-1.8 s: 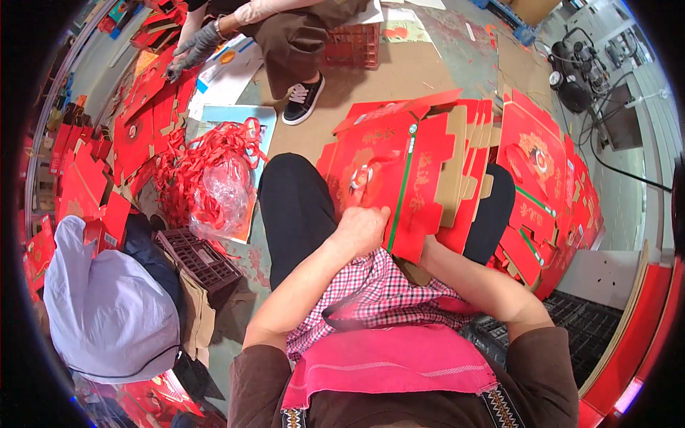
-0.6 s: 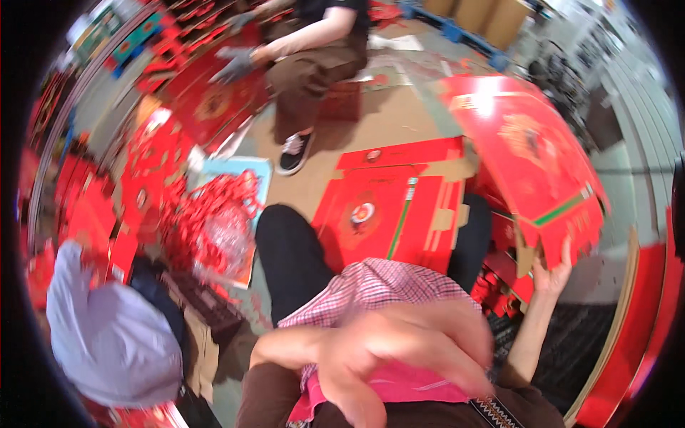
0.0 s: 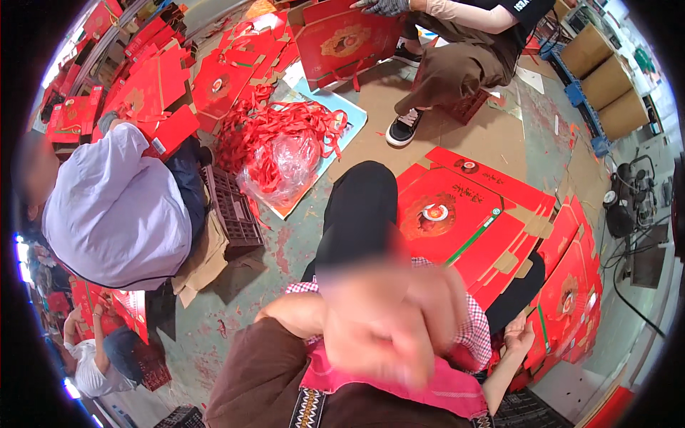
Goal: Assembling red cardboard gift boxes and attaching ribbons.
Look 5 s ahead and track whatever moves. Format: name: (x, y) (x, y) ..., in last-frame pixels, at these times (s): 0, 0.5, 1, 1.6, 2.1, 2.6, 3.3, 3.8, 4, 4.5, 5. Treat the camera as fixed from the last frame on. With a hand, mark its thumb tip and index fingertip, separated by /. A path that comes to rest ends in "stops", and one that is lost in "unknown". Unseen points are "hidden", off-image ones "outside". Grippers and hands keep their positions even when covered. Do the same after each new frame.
red cardboard gift box with green stripe: (460, 225) (460, 225) (460, 225) (460, 225) (460, 225) (460, 225) (461, 212) (458, 211) (464, 209) (452, 218) (450, 217)
red ribbon handles: hidden hidden (264, 153) (252, 156) (226, 83) (432, 122) (442, 209) (437, 209) (436, 206) (447, 213) (445, 211)
left hand: (407, 367)/(419, 371) (274, 182)/(276, 184) (274, 159)/(261, 153) (251, 150)/(251, 149) (226, 79)/(227, 78) (430, 116)/(438, 123) (448, 204)/(452, 210) (447, 194)/(447, 201) (440, 185)/(441, 192) (457, 214)/(456, 213) (449, 210)/(448, 207)
right hand: (531, 318)/(524, 308) (546, 273)/(554, 269) (554, 275)/(560, 273) (553, 272)/(559, 269) (542, 275)/(549, 270) (529, 247)/(536, 239) (504, 208)/(509, 216) (483, 225)/(479, 219) (494, 221)/(490, 218) (496, 214)/(476, 209) (500, 217)/(480, 213)

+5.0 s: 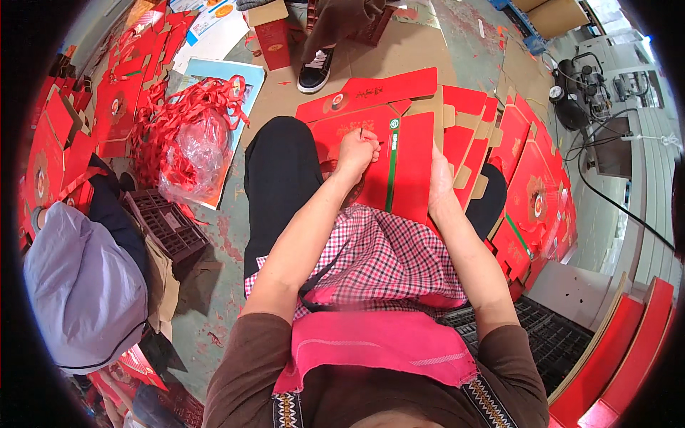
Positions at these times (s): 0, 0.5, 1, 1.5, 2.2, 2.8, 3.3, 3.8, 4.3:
red ribbon handles: (372, 143) (372, 138) (378, 145) (383, 140) (375, 136) (368, 137) (371, 154) (357, 169) (276, 220)
left hand: (376, 140)/(374, 138) (374, 140)/(373, 142) (378, 145)/(376, 144) (383, 148)/(381, 142) (373, 144)/(371, 141) (367, 140)/(361, 139) (366, 158)/(361, 160) (358, 168)/(352, 172) (194, 278)/(191, 275)
right hand: (435, 135)/(411, 135) (424, 138)/(407, 138) (422, 139)/(406, 139) (417, 135)/(400, 138) (398, 137)/(384, 141) (395, 138)/(379, 141) (401, 145)/(384, 147) (423, 158)/(395, 156) (422, 166)/(406, 166)

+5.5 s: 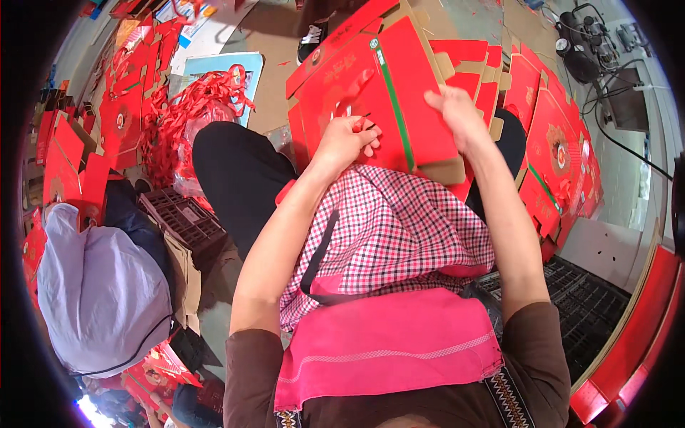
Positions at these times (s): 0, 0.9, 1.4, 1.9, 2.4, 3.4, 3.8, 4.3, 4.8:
red cardboard gift box with green stripe: (369, 102) (362, 107) (358, 104) (345, 105) (342, 108) (343, 116) (347, 116) (349, 111) (326, 109)
red ribbon handles: (348, 105) (346, 123) (343, 117) (332, 134) (322, 140) (318, 148) (319, 148) (324, 146) (312, 148)
left hand: (375, 132)/(379, 130) (369, 148)/(366, 156) (368, 146)/(366, 151) (370, 151)/(368, 154) (364, 158)/(361, 161) (367, 172)/(363, 173) (369, 171)/(363, 172) (367, 166)/(363, 168) (362, 179)/(357, 179)
right hand: (425, 92)/(415, 91) (403, 90)/(384, 98) (395, 93)/(376, 101) (387, 99)/(363, 111) (387, 109)/(369, 120) (375, 149)/(371, 159) (378, 148)/(372, 160) (384, 144)/(375, 149) (397, 132)/(368, 141)

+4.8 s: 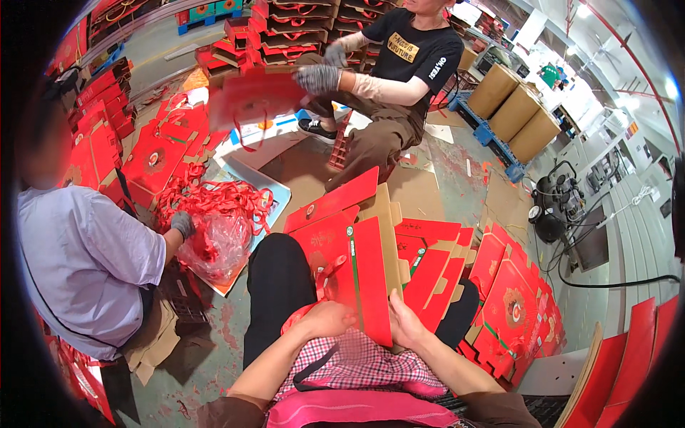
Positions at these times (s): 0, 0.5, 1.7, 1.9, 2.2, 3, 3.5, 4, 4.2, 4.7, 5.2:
red cardboard gift box with green stripe: (345, 262) (346, 261) (394, 267) (383, 259) (378, 264) (391, 269) (382, 279) stops
red ribbon handles: (321, 287) (323, 286) hidden hidden hidden (367, 283) (362, 258) (383, 257) (386, 261) (389, 264) (390, 257)
left hand: (354, 320)/(348, 320) (356, 306)/(352, 305) (289, 232)/(294, 247) (364, 286)/(356, 292) (370, 287)/(372, 294) (371, 284)/(368, 291) (362, 261)/(361, 269) (379, 259)/(374, 262) (385, 261)/(379, 264) (385, 263)/(381, 270) (390, 257)/(384, 263)
right hand: (390, 290)/(367, 293) (375, 294)/(367, 294) (488, 253)/(465, 248) (462, 259)/(446, 248) (455, 260)/(435, 251) (436, 246)/(430, 244) (428, 235)/(425, 231) (432, 248)/(416, 249) (431, 254)/(415, 257) (428, 260)/(412, 263) (426, 260)/(410, 263)

